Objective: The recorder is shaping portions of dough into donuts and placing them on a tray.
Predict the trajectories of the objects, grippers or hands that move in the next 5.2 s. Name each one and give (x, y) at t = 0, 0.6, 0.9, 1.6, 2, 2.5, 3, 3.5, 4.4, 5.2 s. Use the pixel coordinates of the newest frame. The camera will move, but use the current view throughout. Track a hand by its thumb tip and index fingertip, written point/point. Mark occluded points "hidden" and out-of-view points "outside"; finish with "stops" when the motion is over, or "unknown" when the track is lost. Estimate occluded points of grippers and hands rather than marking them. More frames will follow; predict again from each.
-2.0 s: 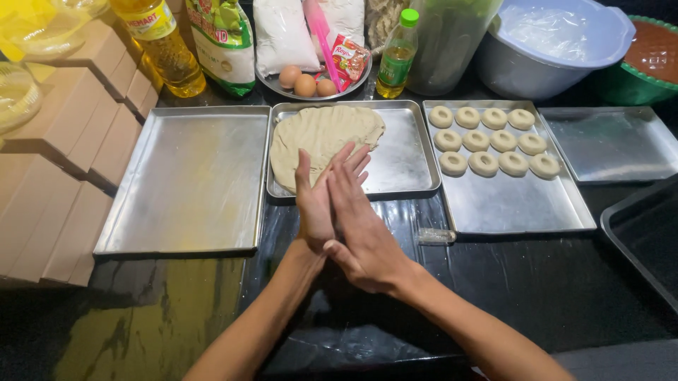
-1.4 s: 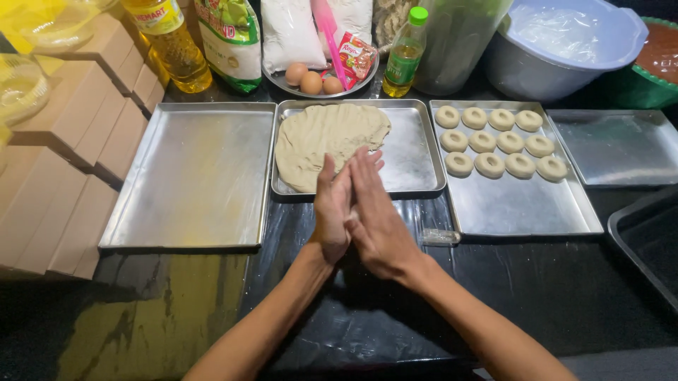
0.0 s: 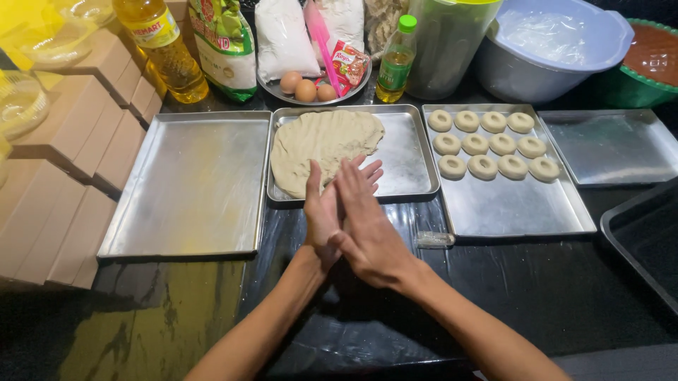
small piece of pale dough: hidden hidden (356, 213) hidden hidden (393, 210) (380, 199) (379, 206) (383, 209) (387, 213)
left hand: (311, 164)/(365, 158) (325, 167)/(380, 161) (342, 181)/(399, 186) (337, 178)/(396, 179) (308, 163)/(359, 154) (388, 199)/(411, 192) (385, 195)/(376, 163) (388, 204)/(373, 169) (392, 216)/(375, 172) (388, 203)/(379, 169)
right hand: (329, 233)/(342, 171) (341, 220)/(354, 162) (345, 232)/(351, 167) (345, 233)/(349, 169) (328, 237)/(341, 173) (408, 165)/(413, 131) (376, 227)/(371, 175) (378, 227)/(369, 186) (380, 228)/(369, 191) (369, 230)/(367, 192)

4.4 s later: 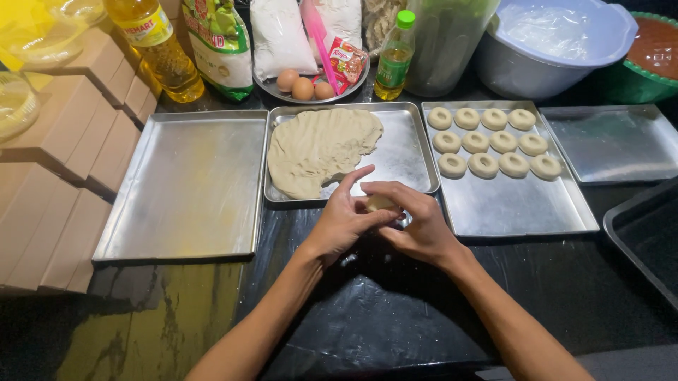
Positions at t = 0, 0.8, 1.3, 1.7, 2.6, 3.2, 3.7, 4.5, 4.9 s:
left hand: (391, 214)/(373, 168) (386, 201)/(377, 166) (380, 192)/(380, 169) (388, 201)/(382, 172) (385, 204)/(375, 168) (380, 195)/(382, 175) (395, 223)/(382, 175) (395, 220)/(381, 170) (391, 215)/(377, 168)
right hand: (378, 225)/(367, 189) (368, 228)/(365, 189) (364, 233)/(364, 193) (372, 218)/(376, 191) (369, 229)/(366, 186) (363, 233)/(362, 198) (373, 227)/(369, 197) (373, 219)/(375, 195) (380, 228)/(368, 184)

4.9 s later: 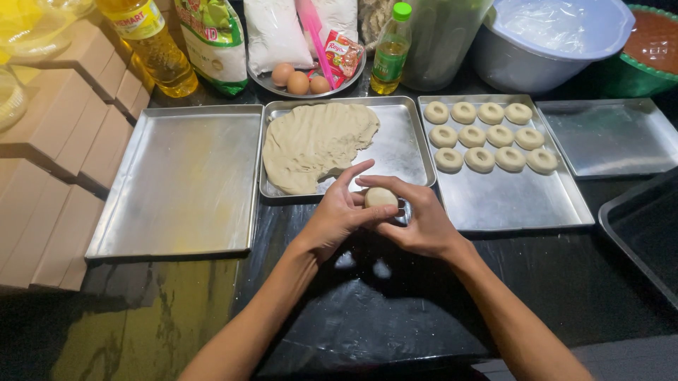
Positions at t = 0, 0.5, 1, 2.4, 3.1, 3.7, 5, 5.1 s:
small piece of pale dough: (380, 201) (378, 194) (380, 198) (375, 204) (366, 198) (363, 214) stops
left hand: (388, 211)/(373, 164) (361, 174)/(373, 158) (365, 176)/(372, 155) (357, 172)/(370, 163) (339, 159)/(354, 159) (350, 207)/(344, 199) (363, 227)/(355, 204) (363, 228)/(355, 205)
right hand: (377, 224)/(365, 180) (395, 189)/(367, 166) (367, 224)/(366, 168) (363, 224)/(363, 182) (370, 199)/(372, 180) (361, 208)/(363, 200) (390, 217)/(369, 200) (384, 220)/(369, 201)

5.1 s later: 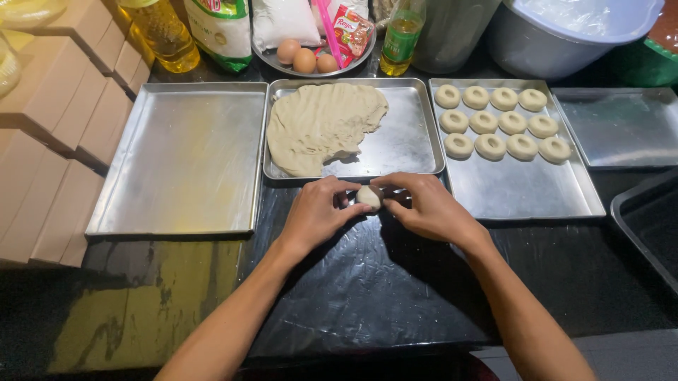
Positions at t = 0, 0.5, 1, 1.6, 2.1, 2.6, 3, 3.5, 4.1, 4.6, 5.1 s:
small clear glass tube cutter: hidden hidden hidden hidden hidden hidden (420, 221) (407, 213) (407, 180) (381, 178) (372, 186)
left hand: (368, 210)/(360, 187) (370, 209)/(356, 189) (368, 208)/(358, 188) (359, 202)/(356, 186) (359, 192)/(356, 187) (355, 203)/(365, 191) (358, 211)/(366, 194) (360, 214)/(366, 198) (359, 215)/(364, 196) (350, 197)/(356, 176) (354, 186)/(363, 166)
right hand: (389, 203)/(374, 183) (383, 206)/(380, 183) (392, 202)/(382, 183) (401, 201)/(381, 181) (399, 201)/(374, 180) (415, 238)/(417, 208) (419, 239)/(419, 218) (408, 225)/(406, 197) (401, 188)/(405, 165) (381, 182)/(384, 162) (373, 191)/(375, 173)

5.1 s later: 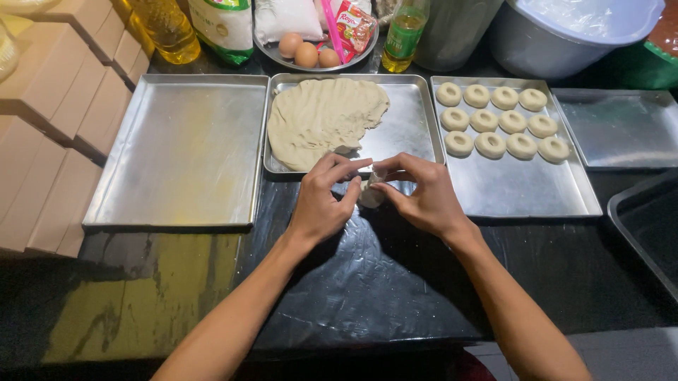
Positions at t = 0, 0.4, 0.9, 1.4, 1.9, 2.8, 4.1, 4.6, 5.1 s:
small clear glass tube cutter: (375, 182) (375, 181) (375, 183) (375, 181) (375, 187) (374, 185) (375, 187) (378, 180) (400, 168)
left hand: (357, 182)/(367, 162) (375, 178)/(371, 162) (378, 175)/(374, 167) (375, 176)/(372, 168) (356, 202)/(353, 180) (376, 212)/(361, 184) (375, 213)/(363, 185) (374, 214)/(362, 182) (378, 220)/(370, 195)
right hand: (376, 188)/(378, 169) (380, 187)/(377, 170) (378, 188)/(379, 173) (378, 188)/(377, 175) (386, 192)/(371, 170) (374, 192)/(370, 172) (366, 192)/(382, 181) (375, 186)/(382, 172) (399, 165)/(407, 154)

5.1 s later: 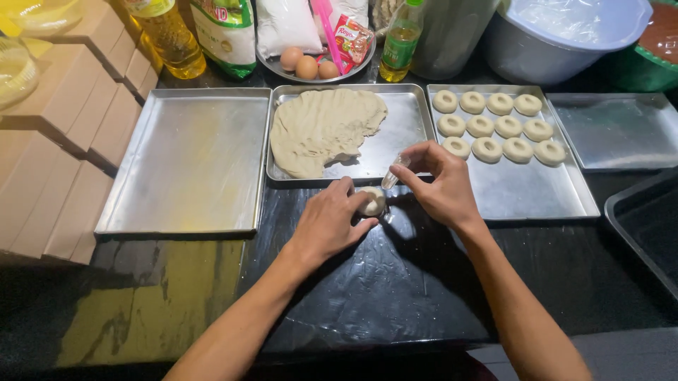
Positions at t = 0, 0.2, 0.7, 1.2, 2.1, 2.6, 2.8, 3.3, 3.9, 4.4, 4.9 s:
small piece of pale dough: (371, 201) (370, 200) (371, 200) (370, 201) (369, 202) (369, 199) (366, 182) (353, 196) stops
small clear glass tube cutter: (395, 173) (392, 177) (393, 189) (398, 195) hidden hidden hidden hidden hidden hidden (387, 198)
left hand: (375, 223)/(368, 199) (374, 223)/(367, 200) (372, 222)/(368, 200) (372, 225)/(369, 201) (357, 190)/(353, 189) (359, 189)/(353, 193) (353, 180)/(350, 190) (325, 161)/(371, 181) (336, 165)/(368, 175) stops
right hand: (394, 169)/(402, 159) (389, 174)/(397, 164) (389, 183)/(397, 175) (390, 190)/(401, 183) (365, 221)/(375, 199) (364, 213)/(372, 201) (370, 186)/(380, 186) (349, 219)/(361, 198) (348, 218)/(362, 200) (344, 218)/(358, 198) (360, 200)/(370, 186)

